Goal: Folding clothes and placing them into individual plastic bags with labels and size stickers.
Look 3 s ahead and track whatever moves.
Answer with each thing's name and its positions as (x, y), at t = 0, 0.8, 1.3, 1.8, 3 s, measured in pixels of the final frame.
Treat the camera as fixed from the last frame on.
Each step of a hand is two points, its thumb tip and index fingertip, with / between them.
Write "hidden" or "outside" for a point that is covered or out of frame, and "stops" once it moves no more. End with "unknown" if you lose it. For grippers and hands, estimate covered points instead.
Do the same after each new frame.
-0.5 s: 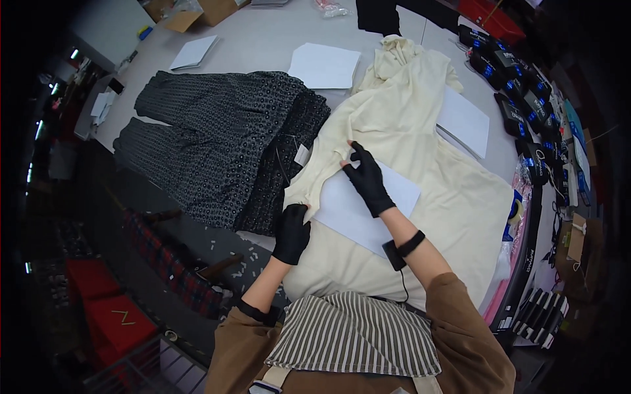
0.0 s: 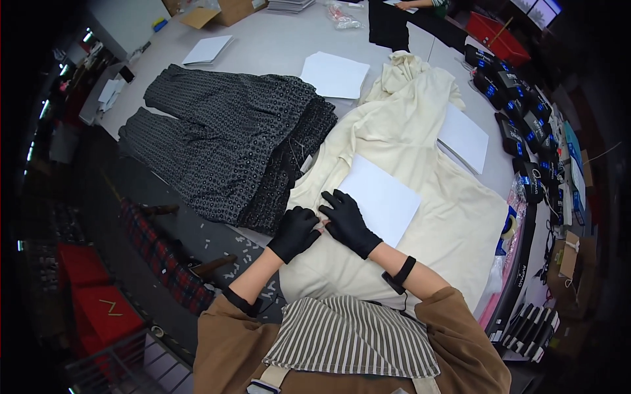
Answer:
cream long-sleeved shirt: (404, 163) (402, 164) (391, 151) (391, 167) (421, 207)
white paper folding sheet: (375, 200) (365, 203) (365, 200) (362, 211) hidden
left hand: (313, 233)/(316, 225) (347, 187)/(351, 167) (345, 181)/(346, 163) (346, 175)/(351, 162) (321, 190)/(329, 174)
right hand: (330, 221)/(321, 207) (389, 220)/(398, 226) (385, 128)/(376, 119) (389, 201)/(386, 197) (484, 231)/(485, 232)

